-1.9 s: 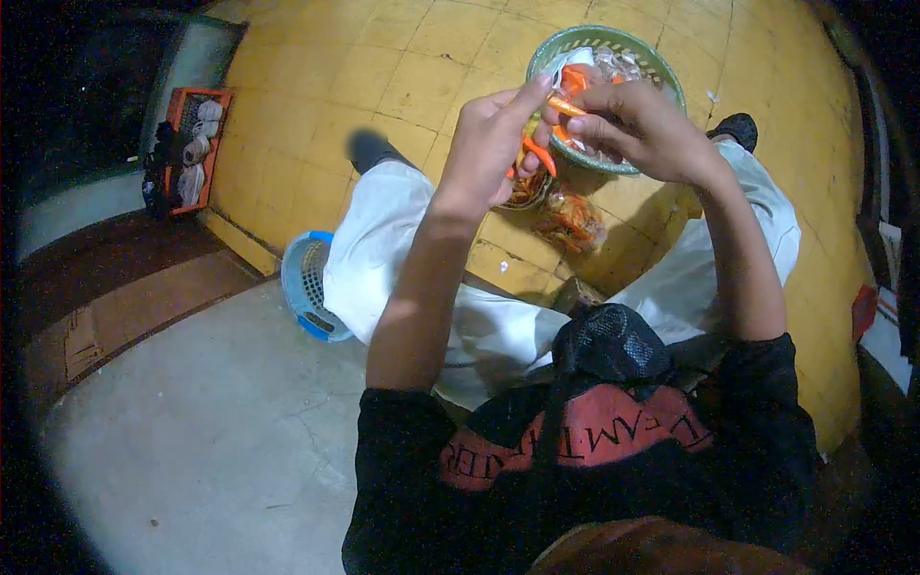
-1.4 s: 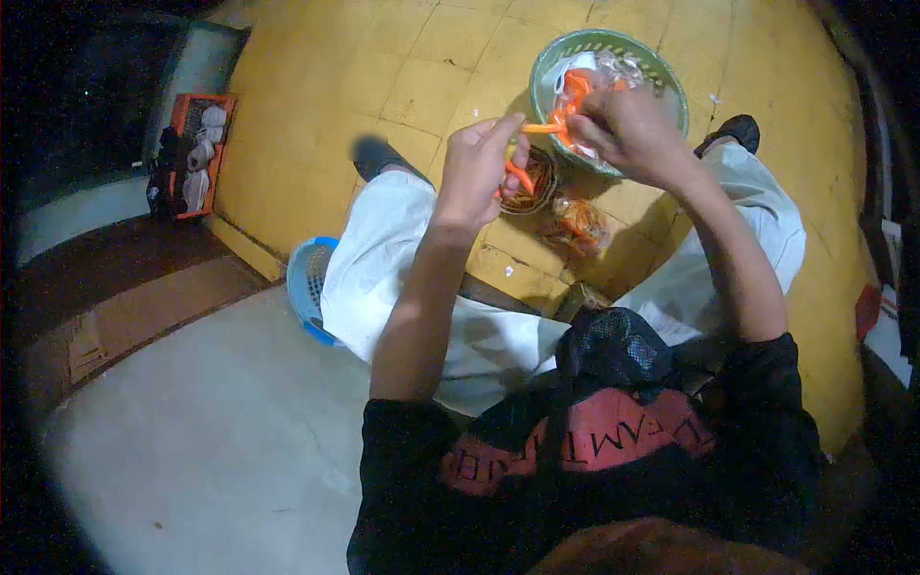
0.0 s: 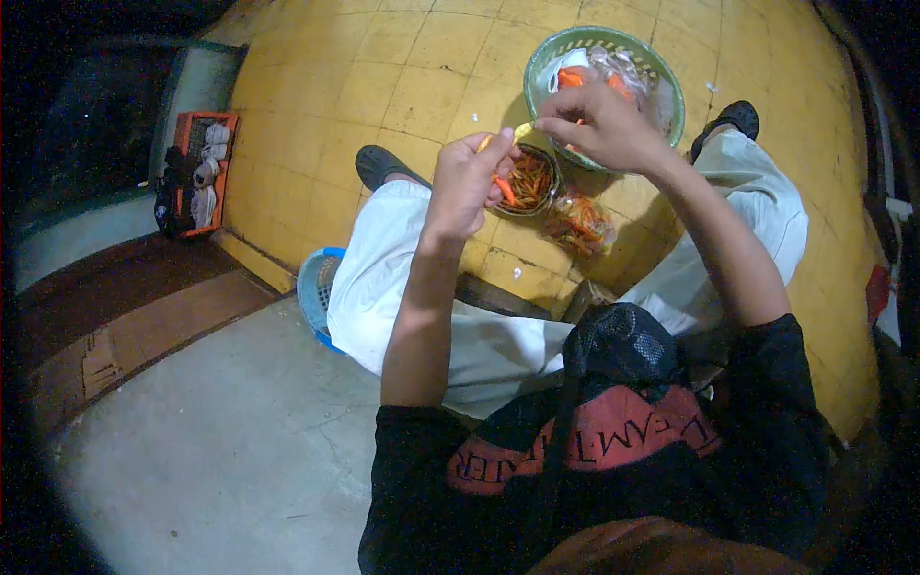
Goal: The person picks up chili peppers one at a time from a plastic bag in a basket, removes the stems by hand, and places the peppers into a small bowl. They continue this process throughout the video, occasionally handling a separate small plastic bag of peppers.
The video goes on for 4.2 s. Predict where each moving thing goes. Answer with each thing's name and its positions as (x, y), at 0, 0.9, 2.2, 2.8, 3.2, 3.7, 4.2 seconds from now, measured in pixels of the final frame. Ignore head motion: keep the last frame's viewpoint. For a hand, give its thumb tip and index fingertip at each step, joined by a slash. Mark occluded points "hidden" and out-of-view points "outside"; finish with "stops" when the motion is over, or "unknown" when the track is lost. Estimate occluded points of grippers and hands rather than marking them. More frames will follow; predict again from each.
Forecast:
handful of chili peppers: (502, 184) (509, 168) (507, 176) (518, 175) (499, 150) (481, 144) (511, 142)
left hand: (505, 127)/(514, 152) (496, 115)/(517, 134) (527, 168)/(514, 194) (513, 112)/(545, 131) (517, 128)/(525, 145) (503, 132)/(494, 145) (516, 135)/(502, 138)
right hand: (545, 124)/(545, 123) (520, 184)/(529, 165) (579, 98)/(574, 83) (531, 160)/(530, 150) (543, 113)/(548, 116) (521, 141)/(524, 137) (530, 145)/(543, 144)

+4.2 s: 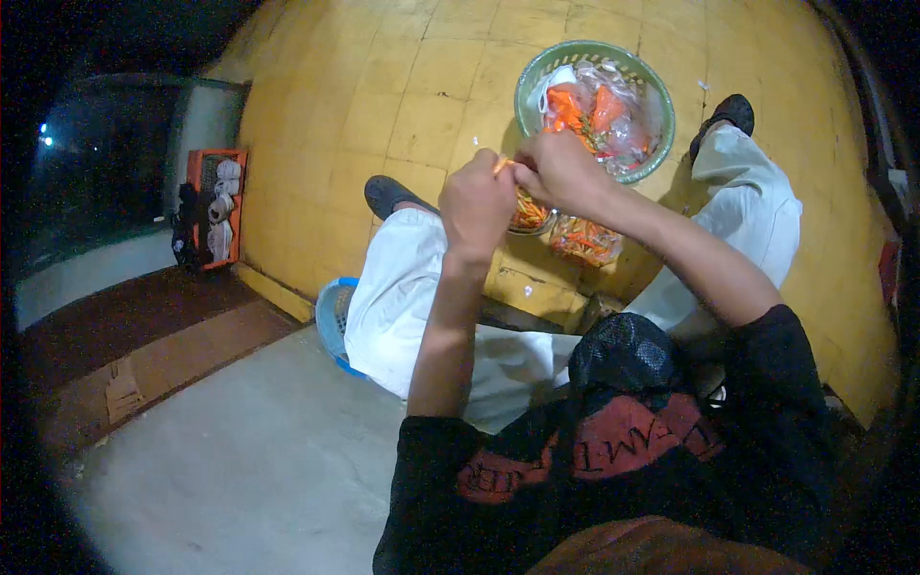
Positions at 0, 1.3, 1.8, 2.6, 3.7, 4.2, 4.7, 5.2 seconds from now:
handful of chili peppers: (502, 167) (484, 179) (481, 191) (516, 175) (483, 176) (489, 168) (475, 160) (486, 174)
left hand: (506, 160)/(493, 163) (495, 153)/(502, 177) (461, 139)/(503, 154) (507, 158)/(507, 164) (464, 131)/(480, 127) (467, 136)/(484, 133) (493, 143)/(494, 139) (487, 168)/(484, 160)
right hand: (520, 168)/(533, 165) (530, 143)/(522, 154) (547, 134)/(546, 127) (526, 176)/(539, 170) (501, 189)/(518, 195) (515, 165)/(517, 160) (524, 148)/(526, 151) (590, 134)/(598, 134)

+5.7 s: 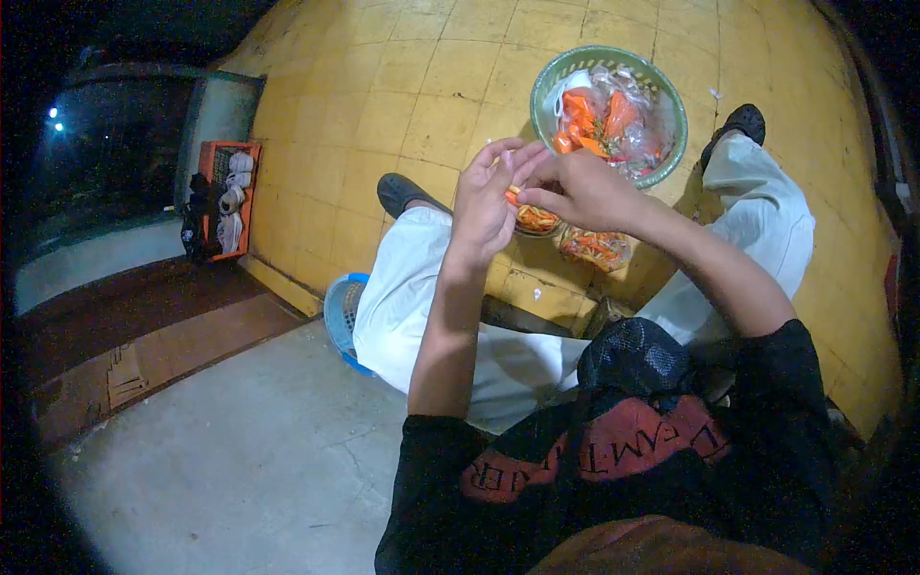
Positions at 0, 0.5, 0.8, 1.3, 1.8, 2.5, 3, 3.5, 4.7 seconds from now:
handful of chili peppers: (512, 196) (516, 178) (534, 177) (525, 177) (516, 176) hidden hidden hidden hidden
left hand: (509, 147)/(518, 136) (512, 149)/(517, 130) (528, 168)/(534, 157) (515, 177)/(515, 151) (513, 152)/(517, 135) (506, 152)/(484, 153) (469, 152)/(449, 147) (475, 146)/(452, 143) (476, 148)/(458, 146)
right hand: (531, 196)/(539, 192) (535, 160)/(533, 157) (559, 174)/(566, 172) (565, 171)/(568, 158) (532, 175)/(536, 176) (587, 210)/(593, 204) (585, 258)/(587, 245) (595, 246)/(588, 224) (584, 244)/(580, 221)

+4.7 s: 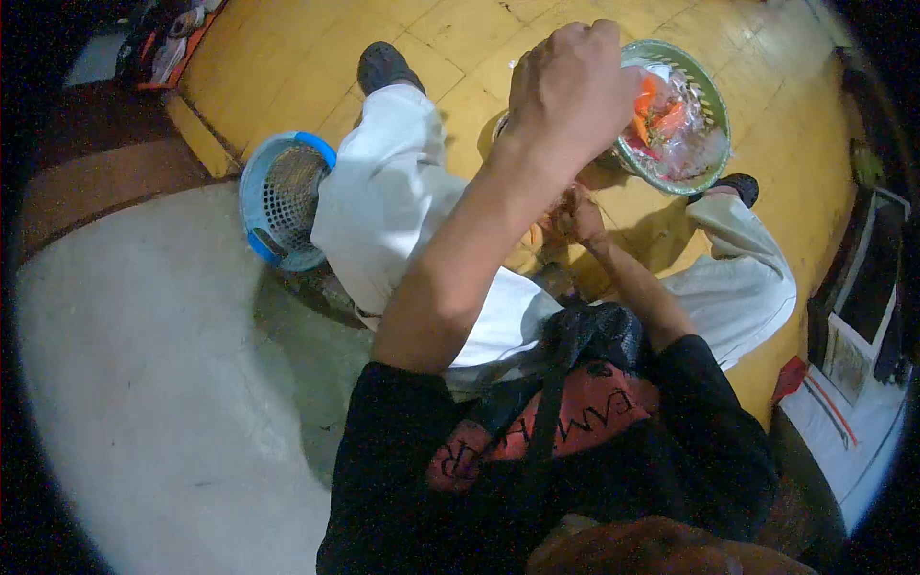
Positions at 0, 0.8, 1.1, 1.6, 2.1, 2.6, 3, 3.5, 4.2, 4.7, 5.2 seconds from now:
handful of chili peppers: hidden (630, 207) (676, 195) (688, 165) (697, 169) (633, 148) (620, 145) (598, 122) (626, 153) (656, 162) (595, 134)
left hand: (634, 73)/(602, 54) (667, 101)/(636, 85) (670, 109)/(708, 163) (704, 109)/(729, 138) (715, 125)/(714, 150) (664, 134)/(649, 134) (651, 124)/(639, 140) (633, 118)/(607, 124) (652, 98)/(648, 139) (688, 145)/(675, 163) (627, 130)/(604, 144)
right hand: (563, 205)/(568, 182) (633, 217)/(623, 195) (697, 213)/(685, 181) (722, 178)/(724, 155) (750, 135)/(739, 119) (698, 140)/(701, 130) (677, 123)/(673, 137) (699, 129)/(698, 117) (648, 168)/(647, 150) (717, 130)/(709, 136) (691, 127)/(696, 116)

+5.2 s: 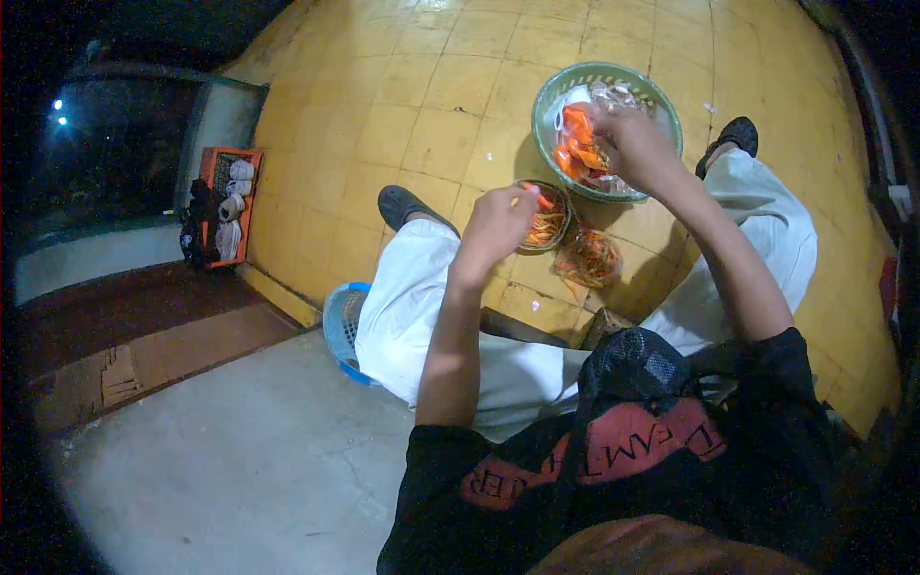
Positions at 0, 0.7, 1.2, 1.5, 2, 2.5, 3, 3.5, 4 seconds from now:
handful of chili peppers: (517, 203) (526, 204) (531, 204) (537, 200) (521, 206) (518, 212) (508, 208) (499, 205) (498, 207)
left hand: (536, 185)/(534, 204) (515, 153)/(553, 155) (525, 161)/(546, 186) (530, 162)/(542, 184) (516, 176)/(520, 193) (507, 160)/(537, 174) (519, 161)/(524, 187) (483, 153)/(517, 178) (446, 159)/(486, 160)
right hand: (595, 138)/(597, 124) (542, 181)/(545, 186) (554, 168)/(556, 170) (554, 174)/(558, 179) (600, 145)/(608, 140) (547, 205)/(548, 193) (568, 191)/(557, 179) (583, 168)/(583, 158) (527, 215)/(541, 230)

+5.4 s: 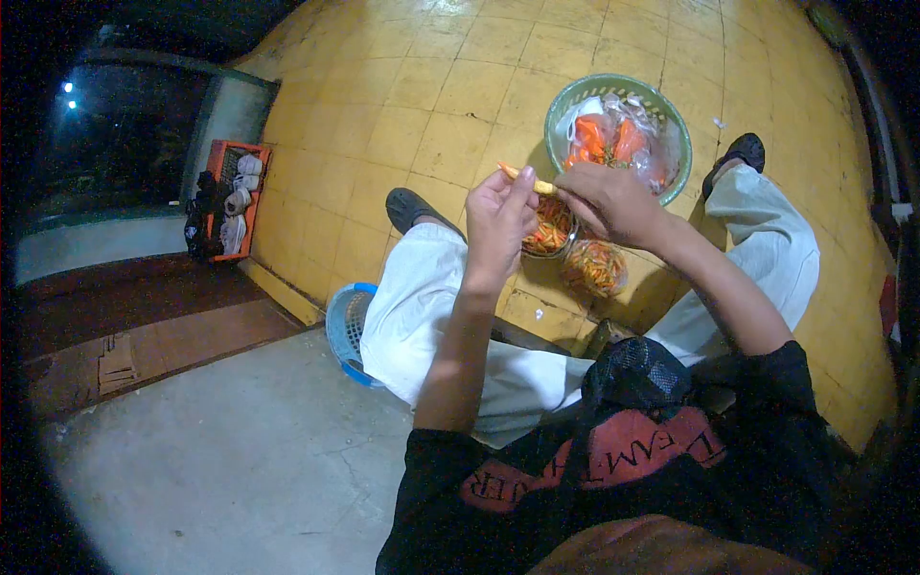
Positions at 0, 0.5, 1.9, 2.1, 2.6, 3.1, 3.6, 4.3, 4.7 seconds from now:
handful of chili peppers: (526, 184) (521, 187) (525, 201) (522, 212) hidden hidden hidden hidden hidden
yellow-orange chili pepper: (583, 302) (583, 302) (583, 302) (583, 302) (583, 302) hidden hidden (583, 202) (585, 199)
left hand: (527, 167)/(531, 174) (523, 174)/(531, 184) (511, 173)/(511, 162) (503, 179)/(508, 170) (578, 119)/(584, 108) (514, 155)/(502, 151) (474, 164)/(469, 157) (571, 207)/(566, 196) (570, 198)/(565, 190)
right hand: (566, 196)/(566, 188) (587, 176)/(586, 170) (563, 197)/(573, 200) (608, 166)/(616, 165) (627, 241)/(636, 238) (548, 303)/(554, 305) (556, 296)/(559, 296) (590, 187)/(588, 203) (597, 195)/(603, 209)

